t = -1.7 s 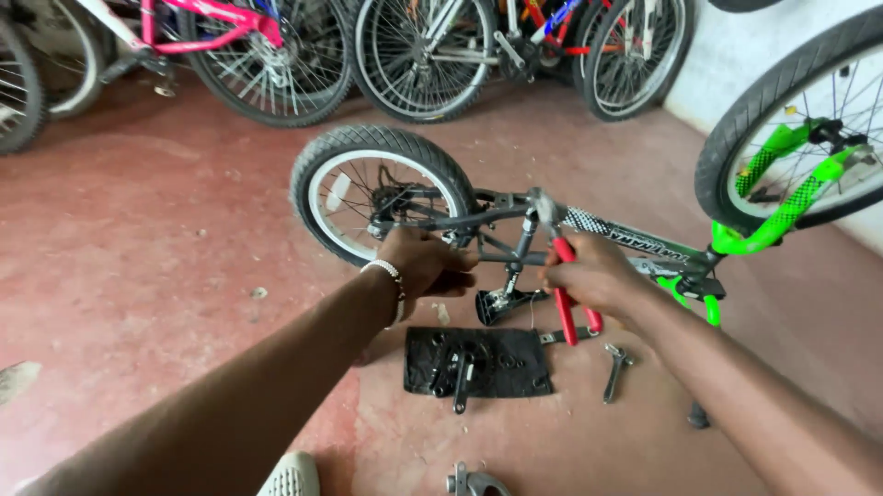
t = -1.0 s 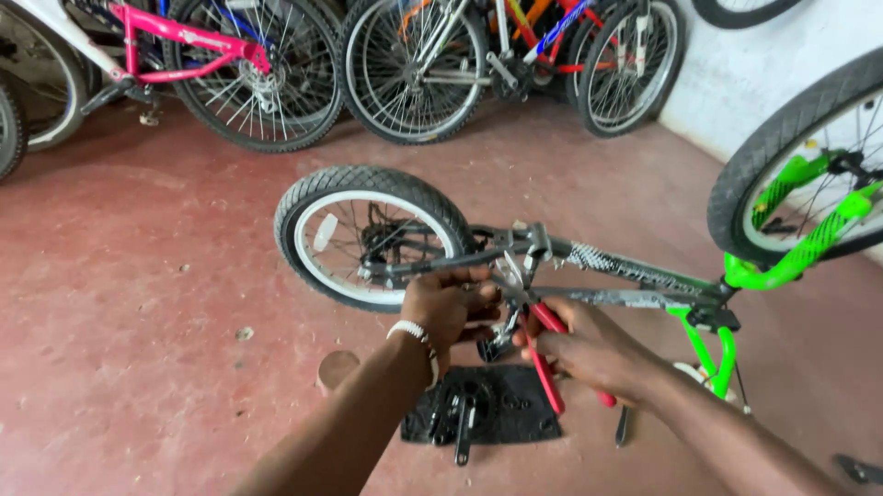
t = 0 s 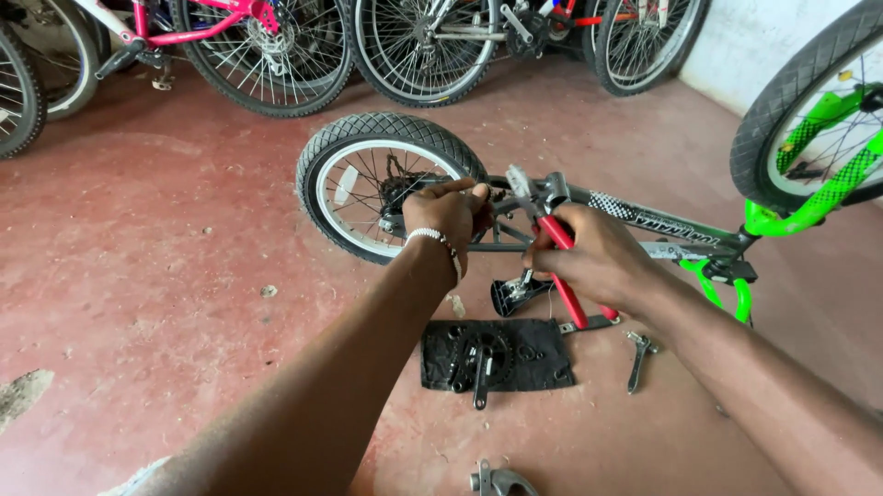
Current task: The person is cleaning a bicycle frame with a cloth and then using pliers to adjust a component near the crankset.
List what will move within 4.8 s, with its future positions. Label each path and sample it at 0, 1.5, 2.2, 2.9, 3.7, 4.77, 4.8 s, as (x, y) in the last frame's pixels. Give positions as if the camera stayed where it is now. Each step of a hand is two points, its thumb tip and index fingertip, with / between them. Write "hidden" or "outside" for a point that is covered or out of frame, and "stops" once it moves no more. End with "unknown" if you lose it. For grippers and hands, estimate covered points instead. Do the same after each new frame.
red-handled pliers: (550, 237) (565, 234) (559, 221) (550, 235) (543, 254) stops
small metal bike part: (483, 197) hidden (496, 218) (497, 215) (490, 204) stops
left hand: (485, 186)/(478, 182) (512, 216)/(503, 209) (489, 208)/(500, 216) (488, 206)/(486, 212) (479, 195)/(472, 205) (481, 206)/(472, 210) (481, 206)/(472, 210)
right hand: (533, 265)/(542, 253) (542, 219)/(555, 221) (542, 245)/(557, 250) (557, 256)/(577, 232) (531, 265)/(532, 272) (536, 274)/(531, 269) (536, 275)/(531, 269)

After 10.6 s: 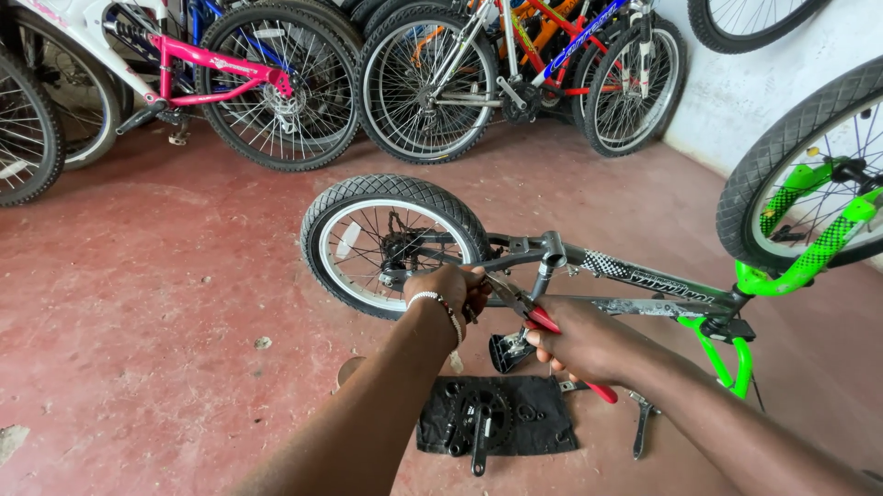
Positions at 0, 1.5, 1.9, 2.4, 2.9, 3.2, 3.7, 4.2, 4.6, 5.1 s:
left hand: (482, 271)/(469, 280) (480, 266)/(469, 270) (473, 270)/(466, 275) (473, 273)/(465, 280) (473, 272)/(464, 283) (474, 273)/(465, 286) (487, 279)/(465, 298) (473, 266)/(467, 266) stops

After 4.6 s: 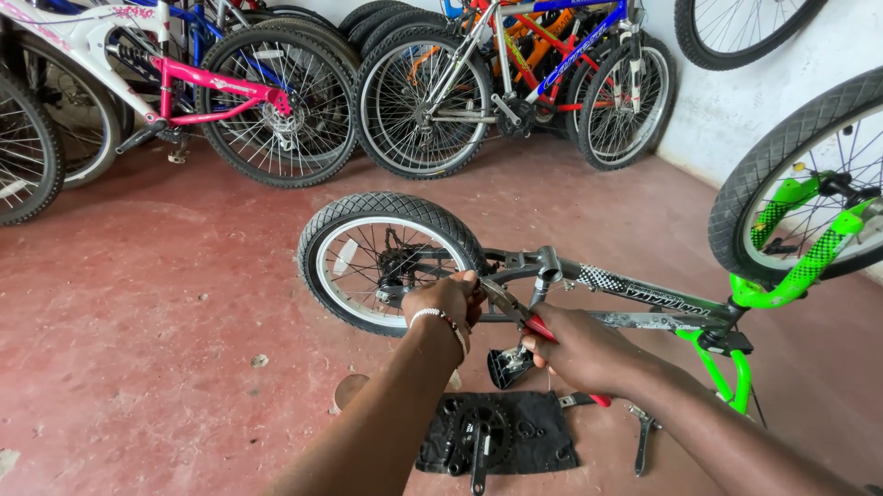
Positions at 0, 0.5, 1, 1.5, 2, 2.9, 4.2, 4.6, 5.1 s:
left hand: (471, 274)/(463, 277) (473, 274)/(464, 278) (479, 274)/(451, 292) (476, 277)/(458, 291) (472, 280)/(465, 278) (479, 271)/(467, 278) (476, 273)/(465, 283) stops

